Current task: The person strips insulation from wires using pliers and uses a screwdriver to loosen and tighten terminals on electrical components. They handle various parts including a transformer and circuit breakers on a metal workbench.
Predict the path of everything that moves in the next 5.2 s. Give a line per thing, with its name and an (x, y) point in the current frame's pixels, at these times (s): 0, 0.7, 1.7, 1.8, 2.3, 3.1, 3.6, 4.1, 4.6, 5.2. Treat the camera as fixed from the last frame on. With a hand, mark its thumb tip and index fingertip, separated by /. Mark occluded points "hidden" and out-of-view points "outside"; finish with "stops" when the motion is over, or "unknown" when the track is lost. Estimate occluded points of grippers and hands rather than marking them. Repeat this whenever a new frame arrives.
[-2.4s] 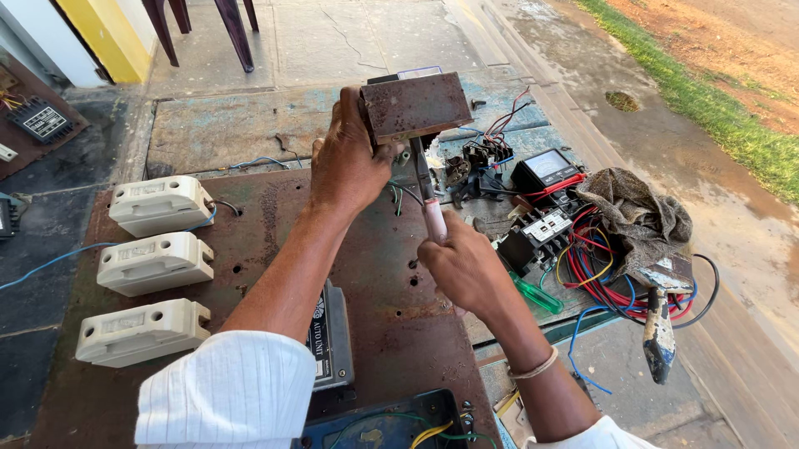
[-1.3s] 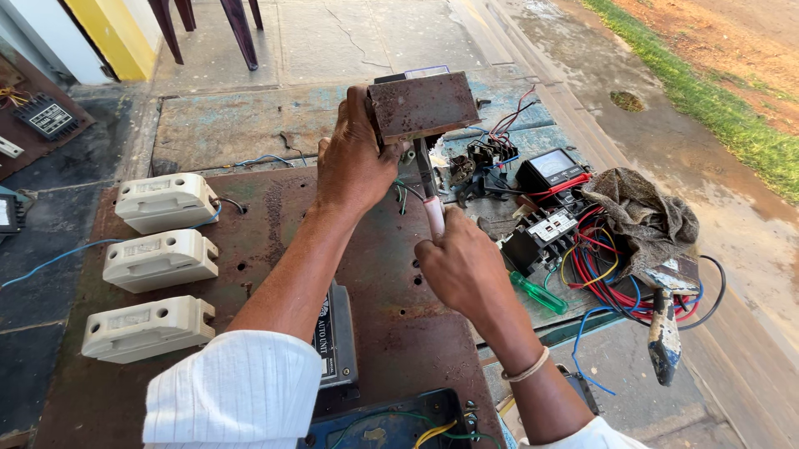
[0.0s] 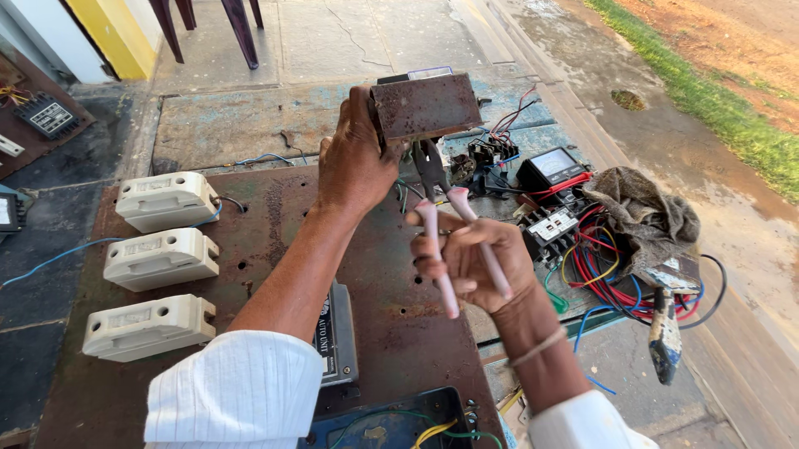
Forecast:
pliers with pink handles: (444, 210) (436, 205) (437, 212) (438, 210) (439, 211) (438, 205) (437, 208) (439, 209) (501, 322) (482, 292)
right hand: (467, 231)/(409, 216) (429, 240)/(455, 226) (433, 250)/(421, 226) (423, 247)/(420, 229) (434, 246)/(416, 225) (426, 240)/(445, 234) (434, 243)/(417, 224) (440, 242)/(405, 221) (505, 351)/(518, 343) (472, 303)/(485, 266)

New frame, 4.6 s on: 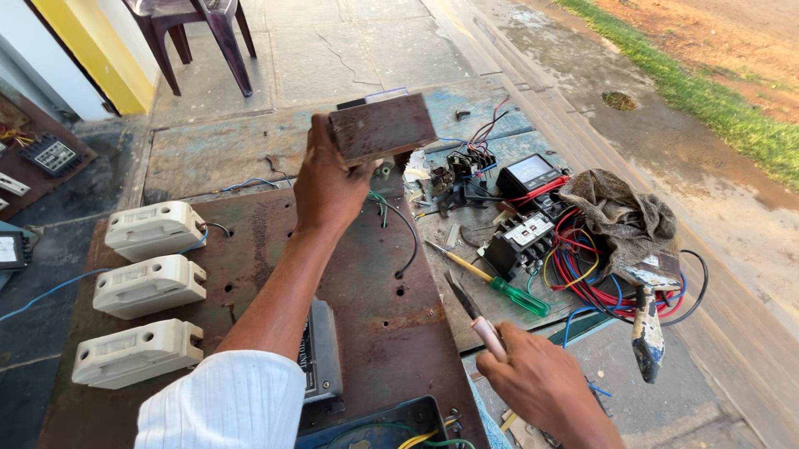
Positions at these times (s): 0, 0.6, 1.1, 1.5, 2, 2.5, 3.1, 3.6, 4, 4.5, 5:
pliers with pink handles: (482, 327) (462, 298) (494, 308) stops
dirty brown rag: (622, 213) (622, 213) (622, 213) (622, 213) (622, 213) (622, 213) (622, 213) (622, 213) (622, 213) (612, 199) (530, 167)
short black wire: (412, 232) (412, 232) (388, 225) (377, 228) (377, 228) (371, 239) (383, 245) (390, 261) (396, 224) (420, 242) (420, 242)
rusty metal cover plate: (382, 127) (385, 132) (385, 144) (385, 149) (386, 158) stops
left hand: (380, 154)/(343, 123) (378, 158)/(342, 124) (365, 157)/(336, 134) (366, 166)/(335, 168) (360, 192)/(346, 179) (352, 250)/(358, 232) (382, 253)/(386, 240) (394, 244)/(387, 241) (391, 245)/(387, 243) (540, 302)/(513, 279) (574, 205)/(569, 149)
right hand: (487, 355)/(502, 347) (454, 309)/(465, 273) (407, 254)/(399, 249) (394, 258)/(396, 246) (397, 253)/(397, 246) (403, 264)/(400, 259) (395, 273)/(397, 255) (422, 296)/(417, 269) (624, 268)/(650, 250) (643, 215)/(645, 217) (626, 183)/(637, 147)

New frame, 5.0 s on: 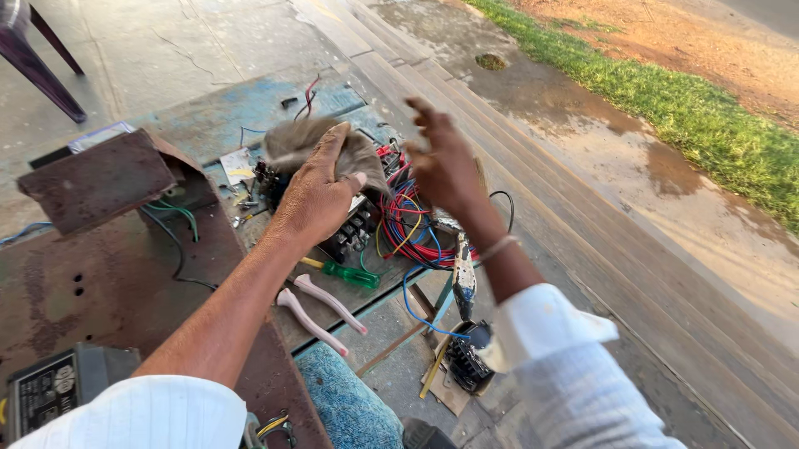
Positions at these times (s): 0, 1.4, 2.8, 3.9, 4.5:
dirty brown rag: (318, 147) (299, 162) stops
wide paint-stained brush: (462, 243) (398, 175) (377, 165) stops
length of blue wire: (409, 273) (409, 273) (535, 127) (754, 122) (559, 206)
coil of red wire: (424, 227) (424, 227) (456, 228) (446, 226) (454, 226)
left hand: (363, 175)/(346, 121) (397, 234)/(428, 185) (444, 280)/(426, 249) (423, 277)/(403, 255) (430, 284)/(422, 257)
right hand: (406, 143)/(408, 105) (407, 231)/(421, 194) (557, 117)/(540, 133) outside (570, 213)/(565, 194)

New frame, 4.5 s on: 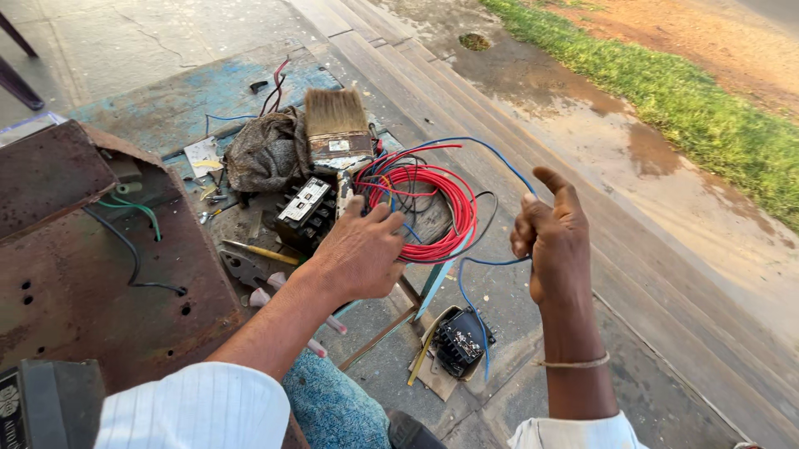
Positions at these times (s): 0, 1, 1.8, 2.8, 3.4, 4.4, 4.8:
pliers with pink handles: (267, 291) (267, 291) (267, 291) (264, 282) (313, 263) (286, 216) (293, 296)
length of blue wire: (524, 187) (384, 203) (328, 186) (123, 426) (88, 433) (147, 438) (147, 428)
coil of red wire: (421, 212) (418, 205) (410, 201) stops
left hand: (398, 271)/(390, 244) (360, 105)/(373, 104) (239, 124)/(241, 92) (128, 299)/(143, 295) (28, 291)/(61, 296) (186, 295)/(206, 264) (173, 290)/(189, 267)
right hand: (534, 193)/(529, 175) (358, 237)/(384, 180) (367, 235)/(376, 186) (284, 342)/(302, 262) (318, 339)/(317, 300) (260, 279)/(264, 245) (295, 327)/(290, 267)

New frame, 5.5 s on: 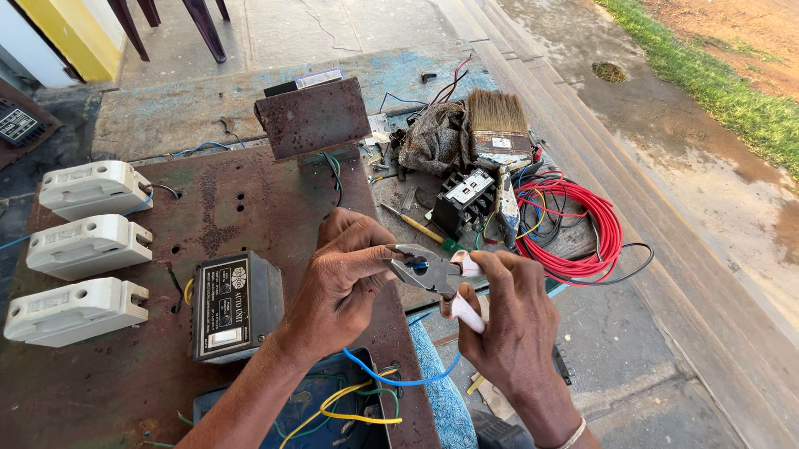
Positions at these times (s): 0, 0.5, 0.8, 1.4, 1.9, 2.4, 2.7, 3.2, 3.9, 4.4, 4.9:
pliers with pink handles: (458, 282) (436, 293) (442, 289) (450, 293) (452, 294) (455, 299) (500, 311) (472, 333) (535, 336) (564, 338) (545, 371)
length of blue wire: (356, 362) (344, 380) (341, 380) (323, 350) (343, 383) (315, 303) (391, 356) (351, 275) (338, 230) (372, 221) (325, 247)
left hand: (401, 270)/(417, 263) (410, 250)/(416, 249) (410, 251)/(422, 255) (422, 260)/(420, 253) (426, 254)/(435, 261) (437, 253)/(430, 252) (450, 235)/(444, 237) (386, 178)/(412, 178) (441, 193)/(456, 199) (481, 183)/(496, 197) (440, 175)/(440, 190)
right hand: (465, 291)/(480, 250) (428, 350)/(420, 287) (433, 329)/(433, 282) (434, 343)/(430, 297) (450, 317)/(453, 276) (456, 314)/(430, 298) (521, 230)/(482, 222) (480, 284)/(467, 264) (467, 309)/(482, 306) (511, 302)/(518, 319) (535, 303)/(538, 318)

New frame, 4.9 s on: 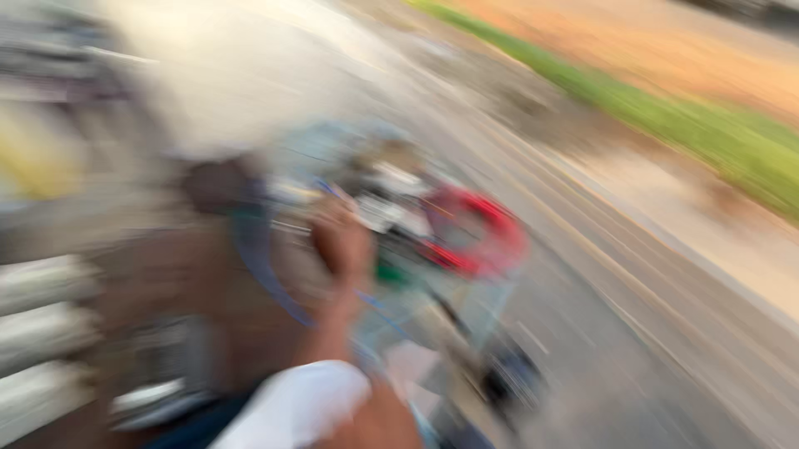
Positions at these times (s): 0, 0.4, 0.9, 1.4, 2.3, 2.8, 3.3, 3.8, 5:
pliers with pink handles: (466, 328) (462, 353) (444, 332) (454, 310) (432, 316) (438, 301) (473, 268) (519, 269) (426, 231)
length of blue wire: (265, 262) (277, 239) (268, 241) (292, 280) (298, 285) (300, 289) (314, 283) (321, 298) (463, 318)
left hand: (354, 185)/(359, 197) (327, 171)/(349, 180) (336, 168)/(351, 185) (402, 249)/(413, 245) (403, 236)/(407, 230) (404, 239)/(413, 233) (412, 249)/(422, 246) (424, 280)/(440, 270) (454, 321)/(453, 312)
right hand: (438, 269)/(449, 284) (447, 283)/(442, 286) (413, 269)/(418, 267) (441, 244)/(434, 251) (424, 311)/(407, 306) (423, 333)/(412, 297) (431, 292)/(437, 262) (473, 270)/(494, 263) (434, 253)/(436, 225)

